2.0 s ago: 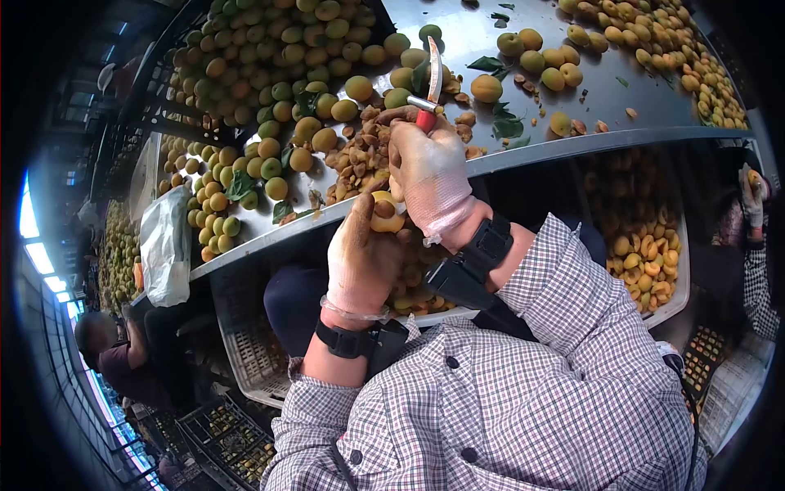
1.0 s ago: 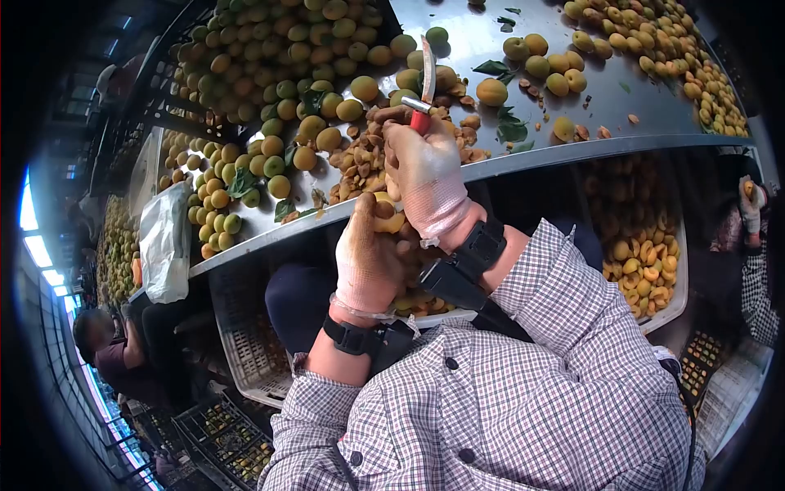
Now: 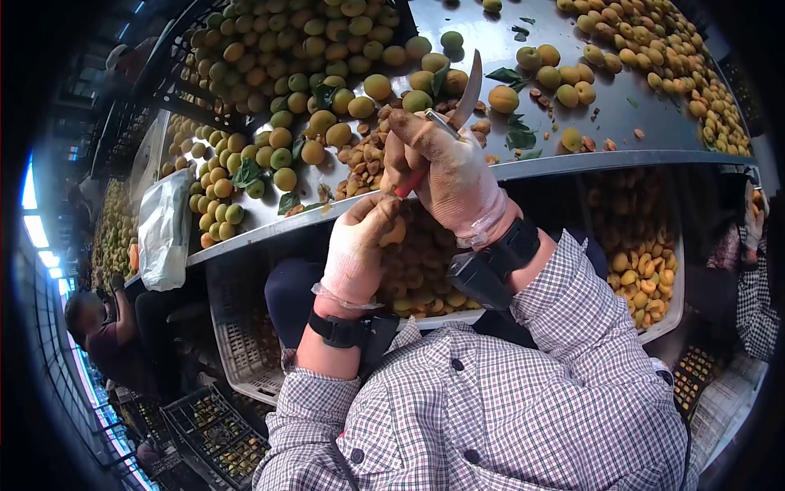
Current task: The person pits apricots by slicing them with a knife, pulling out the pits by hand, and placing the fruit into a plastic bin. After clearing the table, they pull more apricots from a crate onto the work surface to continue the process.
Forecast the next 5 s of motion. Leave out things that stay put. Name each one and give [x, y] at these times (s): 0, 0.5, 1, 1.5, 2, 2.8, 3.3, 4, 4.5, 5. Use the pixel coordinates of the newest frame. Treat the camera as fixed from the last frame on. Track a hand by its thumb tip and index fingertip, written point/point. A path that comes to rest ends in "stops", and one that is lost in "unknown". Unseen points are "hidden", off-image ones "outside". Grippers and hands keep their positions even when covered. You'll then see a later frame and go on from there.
red-handled curved knife: [444, 133] [466, 134] [454, 142] [465, 131] [454, 130] [411, 129] [375, 209] [376, 204] [378, 190] [368, 205]
halved orange apricot: [392, 230] [397, 225] [393, 227] [393, 228] [387, 232] [365, 206] [366, 226] [356, 229] [353, 198] [340, 200]
left hand: [390, 198]/[401, 199] [414, 237]/[386, 191] [413, 235]/[364, 186] [415, 232]/[371, 188] [398, 215]/[377, 204] [310, 170]/[373, 172] [293, 179]/[377, 176] [378, 231]/[344, 184] [367, 227]/[355, 195] [361, 238]/[356, 201]
right hand: [404, 109]/[418, 158] [426, 107]/[429, 150] [405, 127]/[410, 159] [428, 106]/[445, 151] [420, 110]/[446, 155] [375, 136]/[376, 148] [369, 235]/[355, 204] [372, 233]/[351, 196] [362, 212]/[360, 178] [361, 220]/[351, 189]

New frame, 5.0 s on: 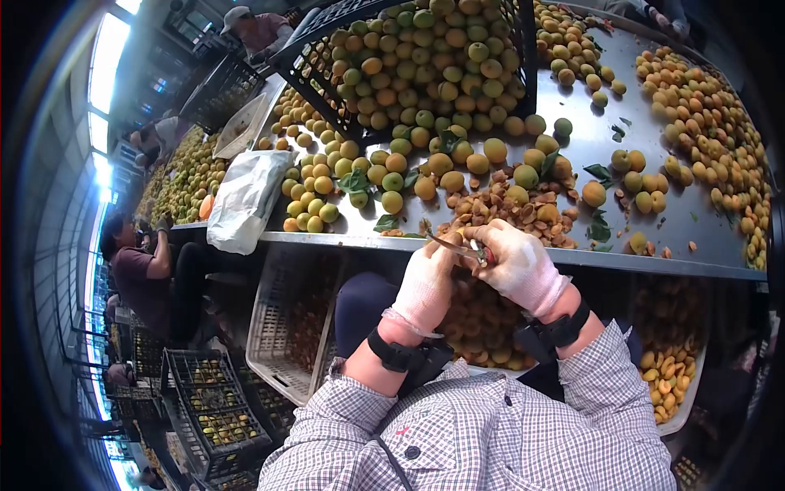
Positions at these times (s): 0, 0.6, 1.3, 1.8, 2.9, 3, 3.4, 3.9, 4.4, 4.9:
red-handled curved knife: [478, 253] [539, 188] [492, 199] [465, 206] [502, 205] [512, 202] [504, 200] [495, 207] [476, 215] [469, 230]
yellow-green apricot: hidden hidden hidden hidden [449, 191] [465, 197] [424, 212] [415, 216] [408, 219] [451, 228]
green leaf: hidden hidden hidden hidden [458, 204] [474, 207] [461, 206] [412, 215] [356, 226] [356, 226]
left hand: [460, 277]/[470, 246] [472, 285]/[469, 259] [328, 174]/[315, 184] [328, 175]/[315, 164] [422, 174]/[458, 174] [436, 178]/[473, 181] [403, 197]/[437, 201] [343, 195]/[344, 194] [382, 205]/[408, 207] [450, 233]/[452, 209]
right hand: [470, 263]/[468, 235] [520, 194]/[529, 178] [473, 203]/[476, 208] [456, 212]/[459, 210] [485, 217]/[490, 203] [495, 212]/[503, 195] [488, 211]/[492, 208] [478, 219]/[484, 207] [463, 226]/[464, 222] [470, 246]/[475, 234]

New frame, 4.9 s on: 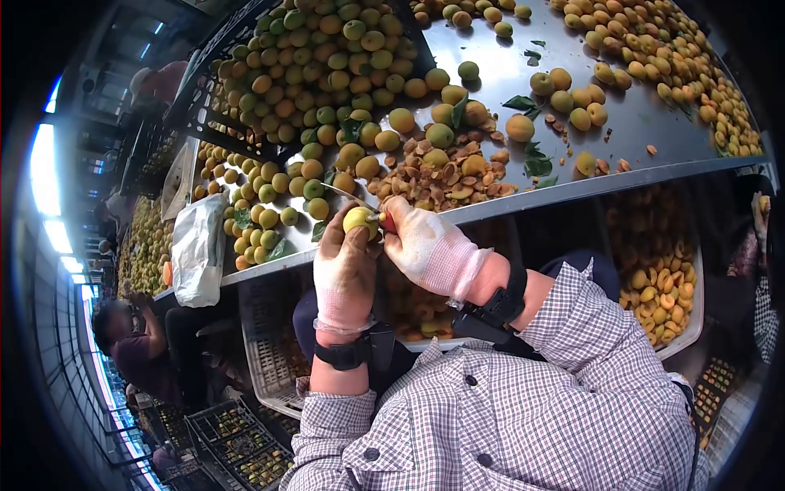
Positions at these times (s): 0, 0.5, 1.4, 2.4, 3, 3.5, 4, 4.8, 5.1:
red-handled curved knife: [380, 217] [383, 222] [383, 229] [383, 233] [385, 229] [384, 233] [390, 229] [406, 195] [403, 206]
yellow-green apricot: [359, 223] [361, 228] [356, 222] [350, 221] [351, 220] [351, 223] [312, 216] [382, 244] [372, 241]
left hand: [356, 230]/[357, 203] [364, 234]/[356, 208] [362, 232]/[343, 193] [355, 225]/[358, 213] [365, 226]/[349, 208] [366, 231]/[344, 204] [299, 221]/[311, 200] [354, 226]/[386, 241] [340, 238]/[372, 231]
right hand: [386, 233]/[390, 219] [387, 241]/[384, 218] [388, 248]/[391, 232] [392, 250]/[393, 231] [392, 250]/[395, 233] [392, 252]/[393, 232] [389, 244]/[393, 232] [383, 216]/[389, 220] [392, 213]/[400, 220]

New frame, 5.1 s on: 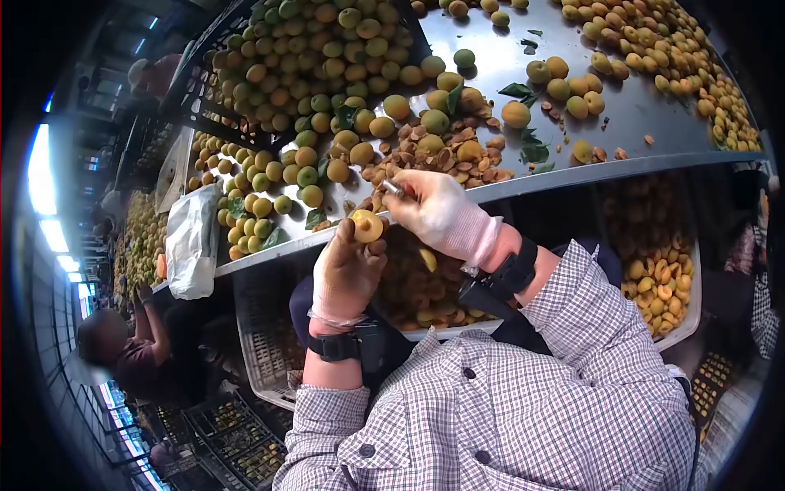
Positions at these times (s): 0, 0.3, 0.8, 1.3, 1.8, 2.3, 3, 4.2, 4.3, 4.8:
red-handled curved knife: [397, 189] [455, 133] [438, 168] [436, 165] [474, 142] [452, 139] [397, 175] [466, 136] [464, 139] [432, 183]
yellow-green apricot: [365, 226] [404, 228] [411, 219] [412, 220] [414, 231] [408, 238] hidden [413, 228] [412, 235] [407, 234]
left hand: [334, 223]/[365, 216] [388, 234]/[401, 216] [407, 224]/[425, 213] [409, 224]/[425, 224] [398, 226]/[415, 214] [385, 217]/[414, 239] [404, 221]/[427, 242] [386, 217]/[410, 214] [397, 223]/[412, 214] [428, 239]/[421, 212]
right hand: [386, 196]/[395, 204] [429, 133]/[430, 164] [397, 165]/[402, 187] [399, 167]/[411, 190] [447, 134]/[453, 153] [422, 137]/[430, 163] [366, 189]/[368, 204] [428, 132]/[433, 169] [427, 135]/[429, 169] [385, 185]/[394, 206]

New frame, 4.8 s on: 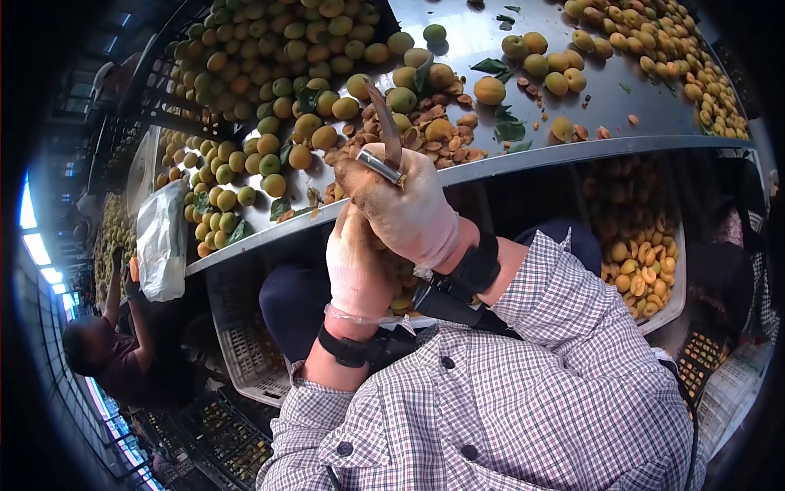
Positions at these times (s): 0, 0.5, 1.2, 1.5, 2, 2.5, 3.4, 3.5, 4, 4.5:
red-handled curved knife: [391, 166] [423, 127] [435, 113] [427, 122] [438, 125] [433, 113] [357, 176] [367, 139] [369, 137] [362, 143]
yellow-green apricot: [371, 222] [365, 221] [372, 220] [371, 222] [369, 224] [365, 218] [334, 218] [362, 232] hidden hidden
left hand: [394, 226]/[385, 198] [378, 229]/[359, 192] [395, 222]/[350, 186] [398, 217]/[345, 179] [328, 193]/[370, 187] [311, 192]/[367, 183] [281, 200]/[341, 186] [331, 205]/[370, 206] [302, 156]/[294, 147] [227, 201]/[212, 193]
right hand: [338, 171]/[350, 194] [374, 132]/[370, 154] [399, 106]/[390, 134] [385, 117]/[369, 133] [404, 116]/[415, 145] [394, 107]/[396, 146] [334, 190]/[351, 165] [344, 159]/[360, 133] [352, 148]/[366, 129] [345, 155]/[357, 136]

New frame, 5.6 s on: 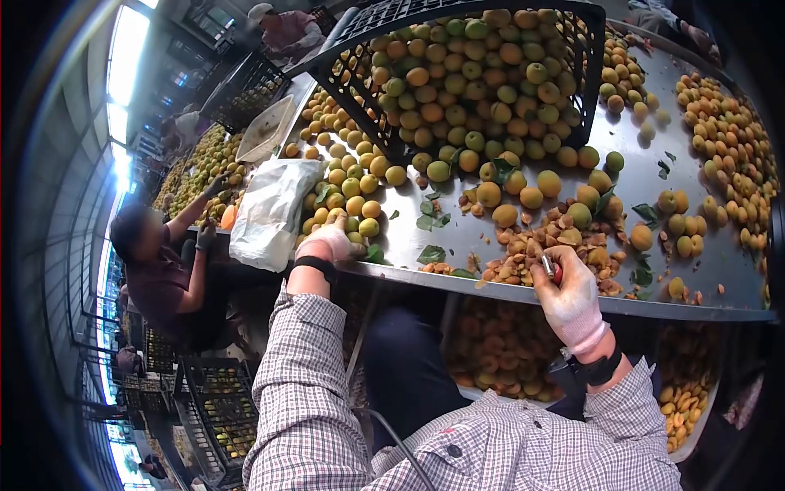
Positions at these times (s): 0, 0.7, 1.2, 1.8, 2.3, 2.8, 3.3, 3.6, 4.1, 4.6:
red-handled curved knife: [549, 266] [528, 256] [506, 256] [516, 276] [538, 259] [527, 254] [529, 264] [526, 268] stops
yellow-green apricot: hidden hidden [392, 181] [494, 270] [519, 257] [504, 257] [507, 247] [513, 250] [510, 249] [506, 251]
left hand: [363, 248]/[344, 208] [383, 172]/[379, 157] [399, 200]/[390, 163] [502, 286]/[492, 246] [515, 259]/[520, 235] [501, 258]/[504, 232] [491, 248]/[507, 228] [509, 255]/[505, 216] [506, 256]/[514, 237] [511, 264]/[508, 240]
right hand: [536, 270]/[548, 255] [514, 263]/[519, 256] [492, 267]/[496, 260] [511, 289]/[518, 278] [534, 275]/[542, 257] [521, 277]/[519, 267] [530, 284]/[534, 275] [529, 286]/[534, 277] [524, 291]/[529, 273] [519, 286]/[527, 274]

